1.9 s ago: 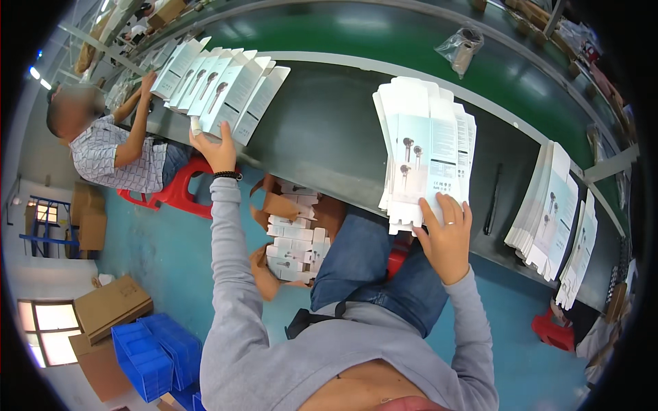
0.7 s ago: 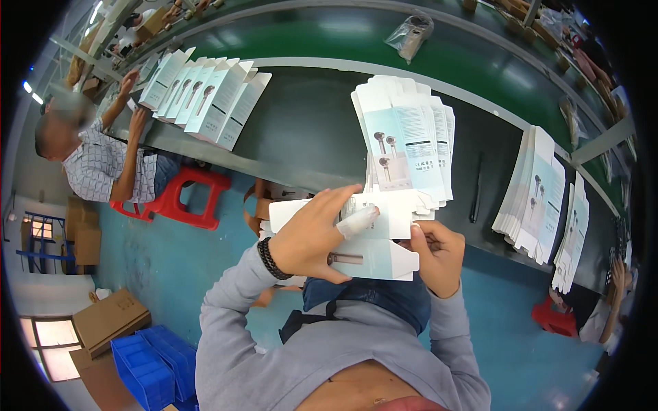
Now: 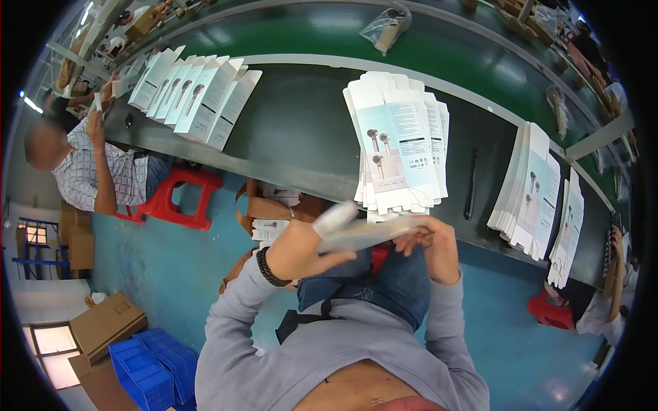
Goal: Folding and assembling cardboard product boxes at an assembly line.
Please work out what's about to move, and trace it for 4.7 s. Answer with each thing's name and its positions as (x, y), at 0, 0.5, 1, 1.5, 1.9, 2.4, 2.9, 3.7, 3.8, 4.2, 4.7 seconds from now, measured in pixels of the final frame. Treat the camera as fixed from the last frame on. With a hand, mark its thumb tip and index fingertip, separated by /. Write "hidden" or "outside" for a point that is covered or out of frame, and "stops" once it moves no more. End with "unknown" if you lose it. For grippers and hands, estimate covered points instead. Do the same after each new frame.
white and teal earphone box: (368, 233) (356, 234) (387, 227) (382, 248) (386, 249) (358, 252) (333, 251) (231, 108) stops
white and teal earphone box: (396, 147) (396, 147) (396, 147) (396, 147) (396, 147) (396, 147) (396, 147) (395, 148) (398, 154) (327, 223) (374, 228)
left hand: (347, 263)/(352, 220) (323, 273)/(355, 221) (377, 275)/(356, 203) (375, 293)/(388, 243) (376, 249)/(367, 202) (384, 302)/(361, 258) (346, 294)/(342, 210) (231, 152)/(186, 150) (272, 174)/(214, 150) (338, 261)/(363, 233) (354, 243)/(338, 199)
right hand: (408, 240)/(397, 225) (378, 259)/(378, 231) (364, 285)/(404, 213) (363, 281)/(400, 222) (411, 259)/(416, 226) (368, 244)/(372, 228) (333, 281)/(355, 212) (401, 229)/(396, 208) (417, 230)/(419, 212) (401, 249)/(395, 242) (363, 264)/(382, 223)

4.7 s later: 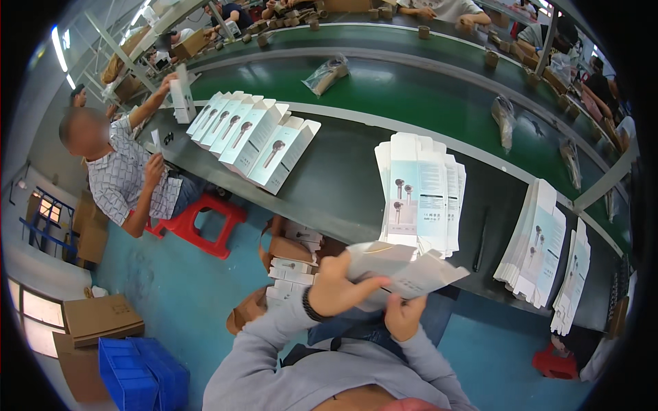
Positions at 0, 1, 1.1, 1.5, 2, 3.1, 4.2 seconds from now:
white and teal earphone box: (401, 271) (391, 282) (389, 282) (388, 285) (375, 279) (251, 148) (250, 131)
white and teal earphone box: (416, 195) (416, 195) (416, 195) (416, 195) (416, 195) (427, 200) (409, 250)
left hand: (383, 282)/(374, 245) (390, 315)/(404, 268) (392, 305)/(405, 266) (384, 287)/(384, 255) (391, 326)/(384, 272) (210, 168)/(194, 170) (393, 284)/(414, 265)
right hand: (387, 301)/(405, 270) (388, 305)/(416, 256) (390, 302)/(413, 256) (411, 287)/(410, 265) (377, 278)/(382, 265) (410, 275)/(418, 243) (461, 283)/(457, 283)

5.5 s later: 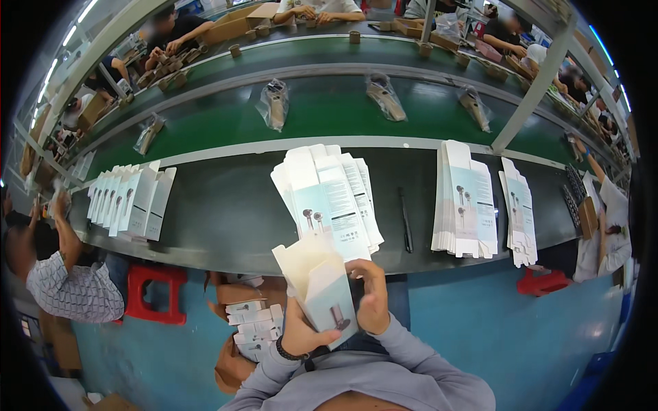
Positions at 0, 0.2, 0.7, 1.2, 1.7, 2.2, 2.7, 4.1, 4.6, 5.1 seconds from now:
white and teal earphone box: (321, 290) (339, 291) (326, 298) (322, 310) (309, 322) (272, 319) (165, 209) stops
white and teal earphone box: (327, 203) (327, 203) (327, 203) (327, 203) (327, 203) (327, 203) (321, 211) (326, 289) (317, 304) (327, 309)
left hand: (340, 338)/(313, 273) (348, 333)/(308, 273) (335, 320)/(331, 285) (323, 313)/(304, 294) (347, 339)/(324, 303) (277, 335)/(255, 281) (169, 234)/(139, 242) (329, 335)/(319, 300) (330, 345)/(324, 299) (325, 317)/(301, 293)
right hand: (353, 300)/(356, 264) (338, 324)/(352, 263) (326, 322)/(337, 274) (340, 314)/(338, 292) (321, 313)/(319, 298) (312, 341)/(309, 276) (335, 281)/(331, 247) (318, 343)/(321, 289) (322, 334)/(331, 274) (350, 320)/(333, 290)

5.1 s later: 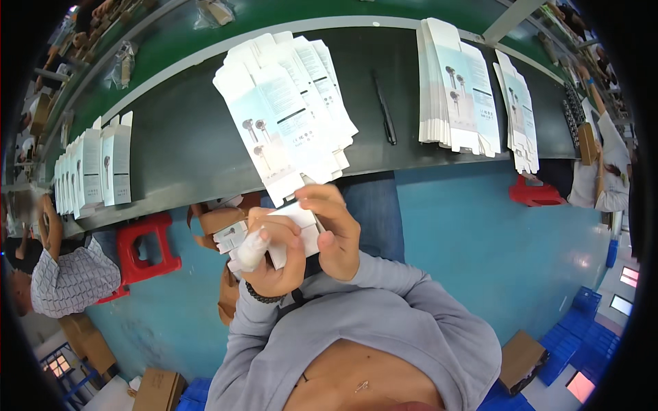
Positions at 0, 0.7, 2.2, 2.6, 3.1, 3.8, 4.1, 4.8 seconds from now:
white and teal earphone box: (292, 232) (274, 233) (98, 167) stops
white and teal earphone box: (272, 121) (272, 121) (240, 196) (275, 192) (320, 205) (302, 199) (295, 212) (259, 240)
left hand: (296, 238)/(247, 220) (320, 281)/(202, 248) (271, 226)/(258, 220) (253, 229)/(217, 194) (327, 275)/(263, 194) (311, 266)/(288, 207) (292, 241)/(270, 209) (313, 265)/(219, 250)
right hand: (325, 242)/(301, 202) (285, 255)/(274, 181) (342, 205)/(327, 191) (339, 214)/(330, 147) (343, 207)/(307, 146) (303, 253)/(299, 167) (310, 226)/(297, 178) (269, 226)/(269, 205)

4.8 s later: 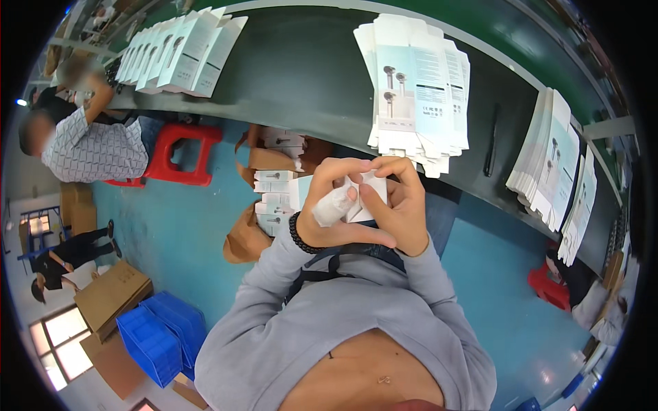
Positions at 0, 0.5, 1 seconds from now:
white and teal earphone box: (350, 198) (306, 187) (223, 59)
left hand: (388, 247)/(353, 189) (306, 231)/(283, 142) (221, 94)/(184, 95)
right hand: (365, 191)/(376, 172) (348, 241)/(374, 149) (399, 176)/(408, 136)

